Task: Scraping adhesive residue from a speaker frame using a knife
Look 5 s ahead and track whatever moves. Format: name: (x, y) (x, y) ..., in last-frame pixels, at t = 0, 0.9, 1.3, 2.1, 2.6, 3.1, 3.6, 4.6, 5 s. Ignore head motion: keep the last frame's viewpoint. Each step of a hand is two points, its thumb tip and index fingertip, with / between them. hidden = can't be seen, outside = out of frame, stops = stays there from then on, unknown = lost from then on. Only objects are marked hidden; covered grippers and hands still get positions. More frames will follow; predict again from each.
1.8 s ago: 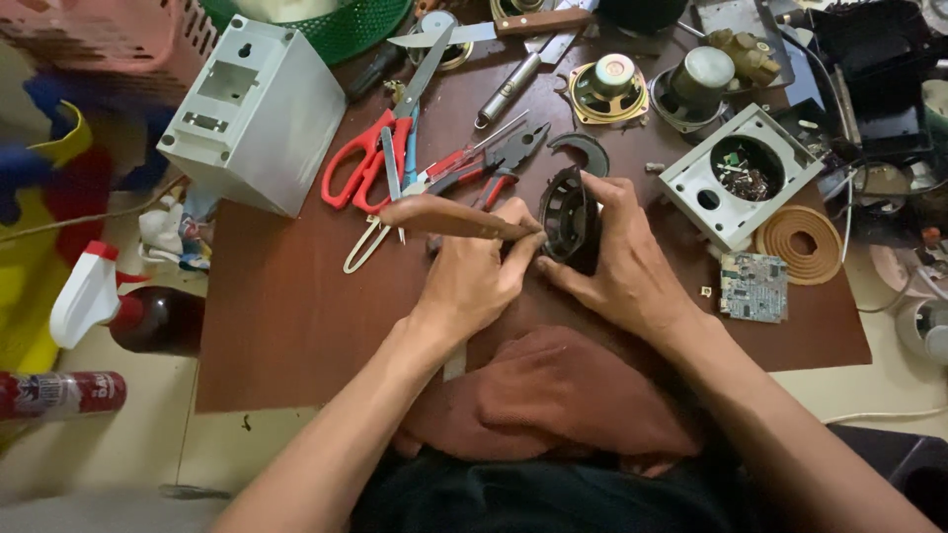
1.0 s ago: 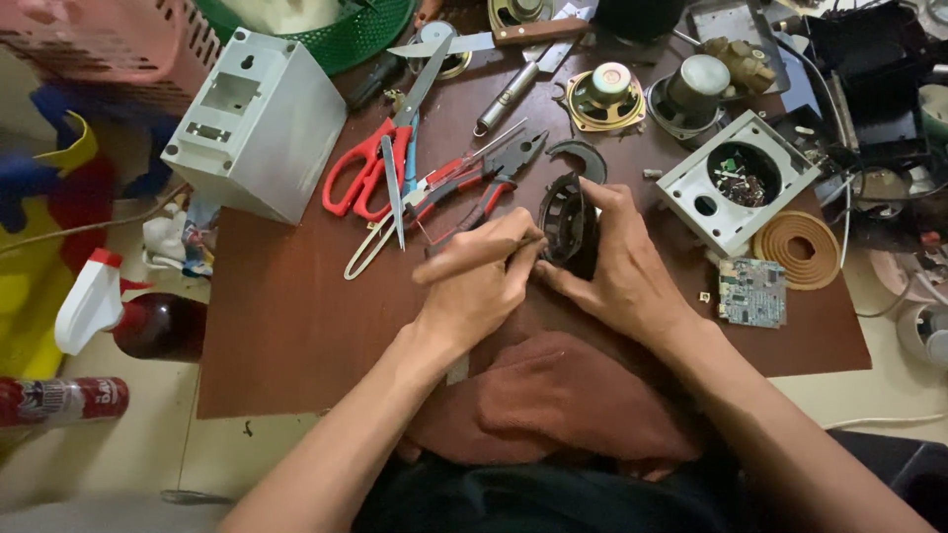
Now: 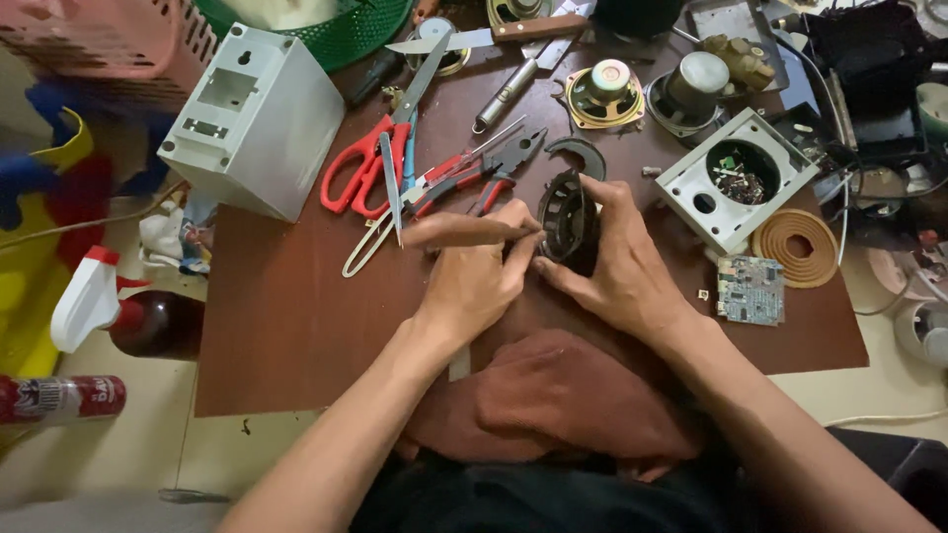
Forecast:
wooden-handled knife: (474, 231) (465, 225) (478, 200) (466, 193) (461, 189) (486, 186) (480, 223) (479, 232) (488, 217)
left hand: (536, 236)/(536, 239) (539, 238)/(539, 240) (537, 233)/(534, 235) (540, 223)/(539, 219) (541, 233)/(537, 234) (542, 222)/(536, 225) (539, 231)/(539, 228) (539, 233)/(540, 235) (539, 226)/(536, 227)

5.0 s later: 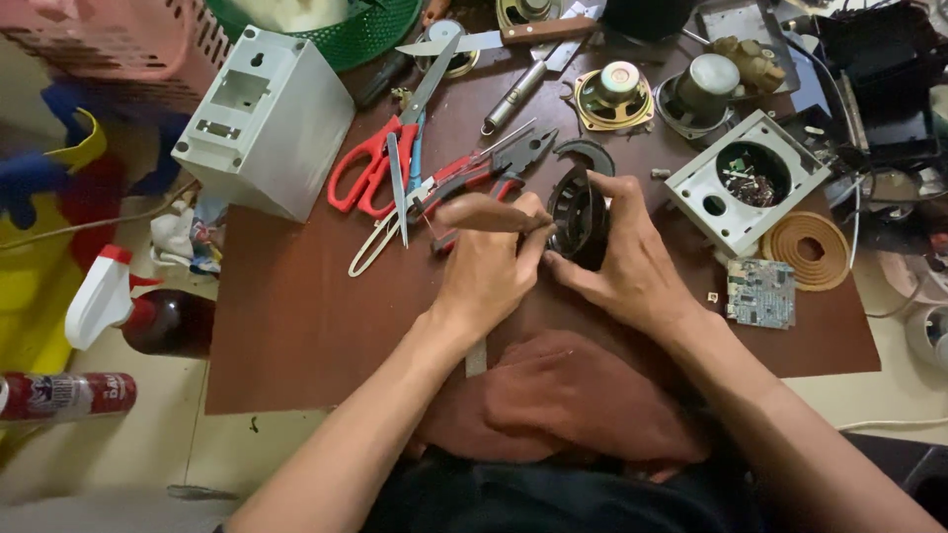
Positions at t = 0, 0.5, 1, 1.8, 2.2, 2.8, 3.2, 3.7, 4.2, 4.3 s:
wooden-handled knife: (495, 218) (484, 209) (473, 213) (451, 220) (458, 206) (450, 241) (450, 247) (439, 236) (447, 237) (449, 246)
right hand: (550, 257)/(591, 173) (550, 257)/(588, 172) (548, 256)/(589, 170) (551, 249)/(596, 174) (566, 232)/(584, 157) (553, 254)/(586, 174) (555, 254)/(583, 179) (553, 254)/(587, 175) stops

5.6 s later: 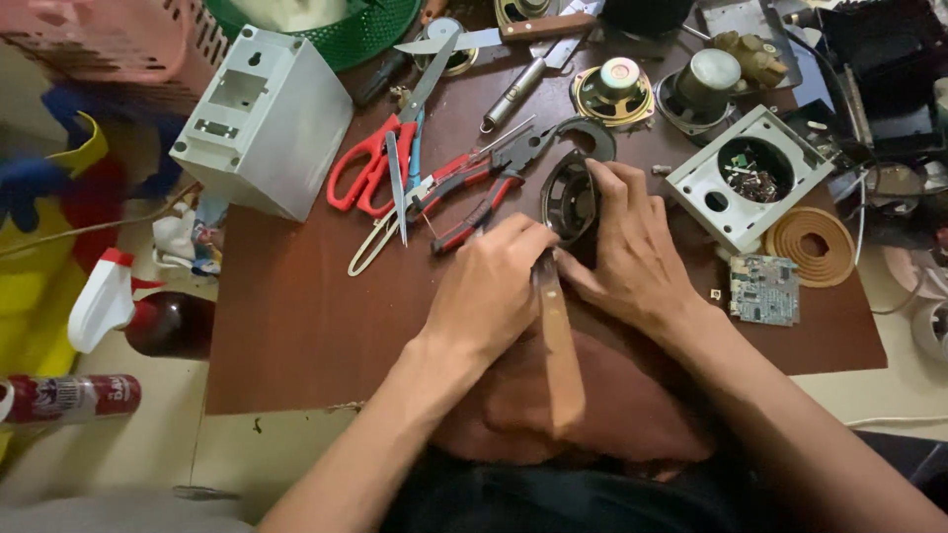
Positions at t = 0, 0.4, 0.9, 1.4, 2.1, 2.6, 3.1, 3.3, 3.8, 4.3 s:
wooden-handled knife: (555, 326) (520, 317) (435, 220) (443, 201) (451, 159) (408, 200) (415, 183) (411, 188) (452, 199) (429, 233)
black round speaker frame: (570, 198) (573, 216) (573, 220) (573, 218) (570, 221) (566, 223) (566, 226) (566, 226) (563, 229) (570, 218)
left hand: (534, 264)/(556, 250) (536, 261)/(545, 249) (524, 228)/(525, 223) (522, 224)/(519, 222) (526, 220)/(529, 212) (528, 231)/(514, 223) (520, 231)/(524, 225) (516, 236)/(517, 231) (527, 224)/(528, 220) (525, 236)/(529, 227)
right hand: (558, 260)/(587, 157) (542, 258)/(591, 181) (545, 256)/(595, 193) (551, 259)/(596, 199) (546, 266)/(591, 195) (521, 267)/(580, 163) (524, 267)/(570, 156) (524, 268)/(570, 159) (525, 267)/(560, 164) (541, 260)/(569, 178)

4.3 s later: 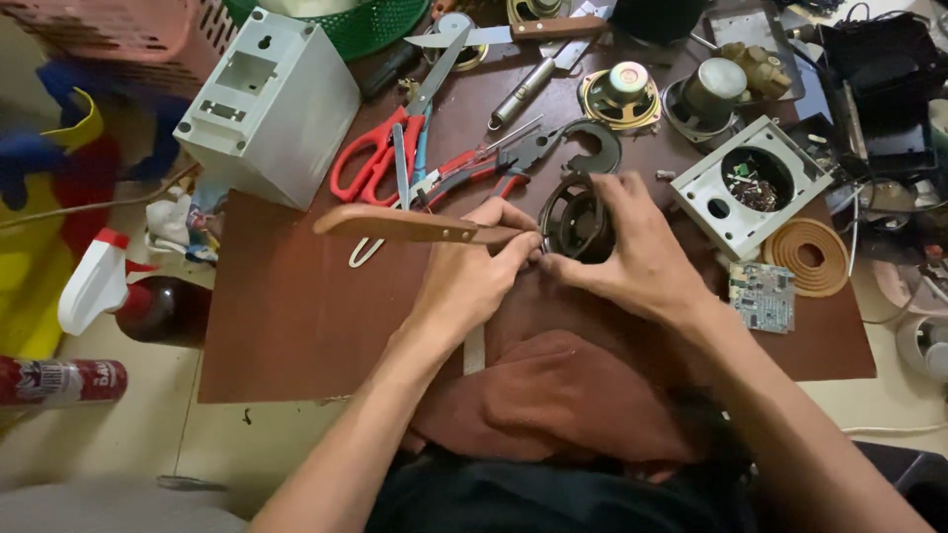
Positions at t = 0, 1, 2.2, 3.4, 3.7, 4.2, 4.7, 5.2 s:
wooden-handled knife: (436, 228) (435, 199) (422, 229) (430, 226) stops
black round speaker frame: (576, 219) (567, 178) (572, 200) (570, 205) (565, 206) stops
left hand: (532, 236)/(536, 227) (535, 213)/(539, 206) (530, 212)/(534, 204) (533, 213)/(535, 206) (532, 212)/(536, 205) (529, 212)/(531, 206) (529, 217)/(535, 212) (534, 220)/(538, 215)
right hand: (546, 261)/(577, 180) (605, 142)/(596, 157) (588, 155)/(588, 146) (586, 151)/(584, 152) (595, 158)/(559, 147) (592, 178)/(572, 162) (576, 174)/(559, 173) (574, 187)/(558, 150)

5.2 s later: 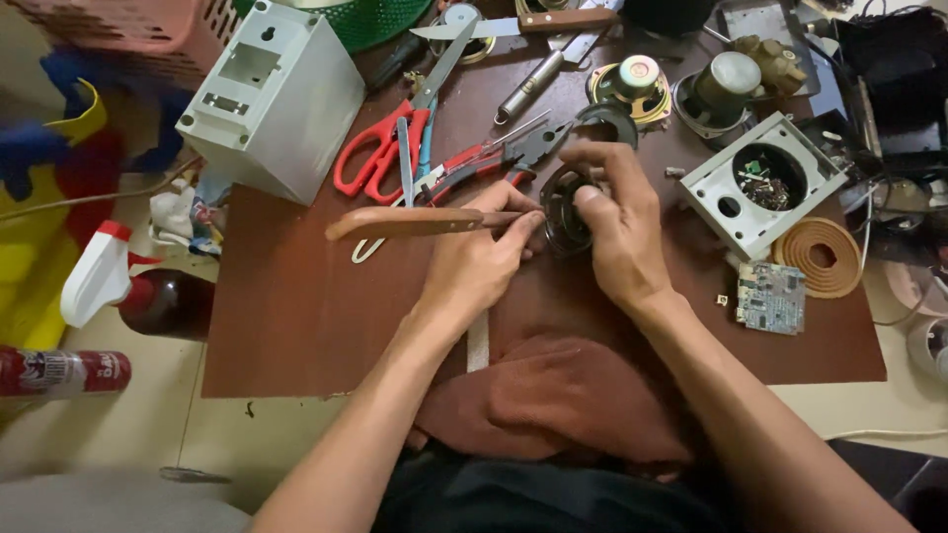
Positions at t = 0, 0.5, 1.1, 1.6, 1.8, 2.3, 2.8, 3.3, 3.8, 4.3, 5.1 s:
wooden-handled knife: (437, 221) (441, 226) (467, 249) (479, 258) (482, 236) (464, 219) (470, 231) (470, 215) (488, 269) (450, 262) (451, 202)
left hand: (540, 218)/(544, 212) (535, 220)/(541, 218) (535, 224)/(536, 220) (539, 234)/(541, 230) (537, 232)/(544, 233) (535, 231)/(533, 225) (539, 221)/(539, 216) (539, 232)/(535, 224) (538, 241)/(530, 240) (520, 243)/(524, 223) (520, 226)/(530, 223)
right hand: (582, 184)/(565, 147) (578, 190)/(556, 152) (579, 188)/(555, 151) (575, 187)/(553, 151) (579, 185)/(557, 152) (580, 186)/(558, 151) (577, 186)/(555, 153) (578, 186)/(555, 151) (548, 253)/(591, 132) (544, 252)/(593, 177) (549, 258)/(590, 188)

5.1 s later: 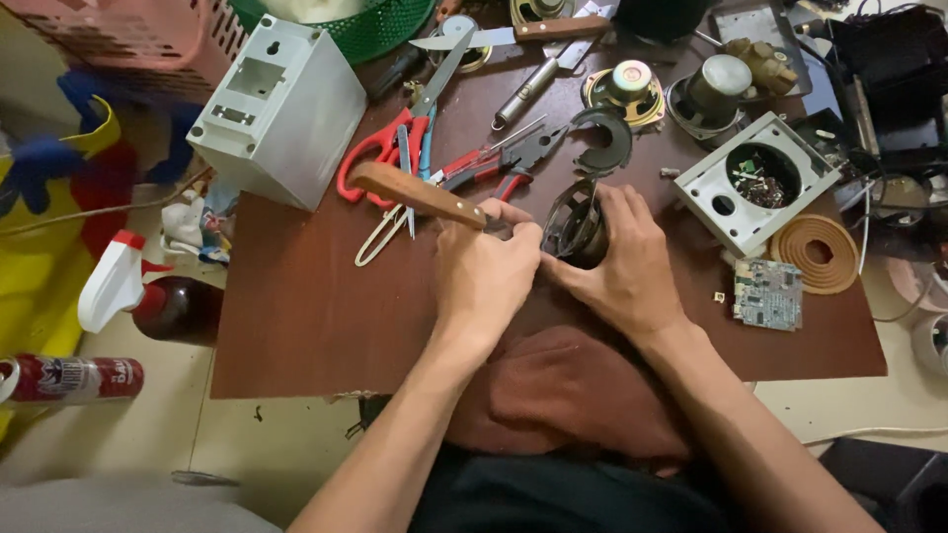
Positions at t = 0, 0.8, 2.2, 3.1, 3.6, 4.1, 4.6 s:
wooden-handled knife: (449, 206) (456, 217) (477, 192) (511, 187) (512, 196) (504, 193) (497, 193)
left hand: (516, 228)/(526, 225) (515, 230)/(524, 229) (531, 222)/(534, 223) (538, 215)/(540, 212) (541, 220)/(544, 216) (542, 229)/(546, 225) (542, 223)/(550, 217)

